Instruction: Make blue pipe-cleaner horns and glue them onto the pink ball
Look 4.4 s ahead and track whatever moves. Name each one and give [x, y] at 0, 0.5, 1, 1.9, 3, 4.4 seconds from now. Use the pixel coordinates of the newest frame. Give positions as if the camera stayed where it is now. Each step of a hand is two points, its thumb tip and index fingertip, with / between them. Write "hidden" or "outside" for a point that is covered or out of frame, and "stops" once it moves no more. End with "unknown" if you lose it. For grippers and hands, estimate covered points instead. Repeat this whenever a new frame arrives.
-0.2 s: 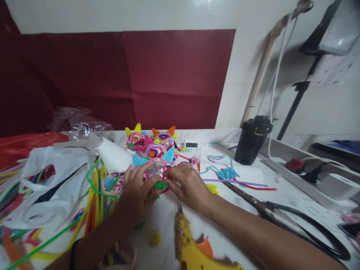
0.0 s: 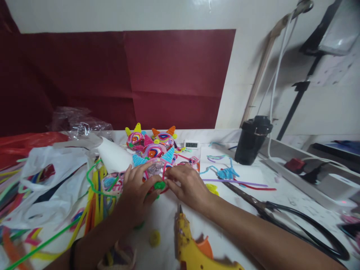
left hand: [159, 188]/[161, 180] [159, 188]/[160, 179] [159, 182]/[160, 176] [161, 182]/[164, 169] [159, 182]/[161, 173] [158, 184]/[162, 174]
right hand: [167, 180]/[166, 180] [167, 181]/[165, 182] [167, 182]/[164, 185] [166, 183]/[165, 187] [167, 188]/[165, 192] [166, 181]/[168, 188]

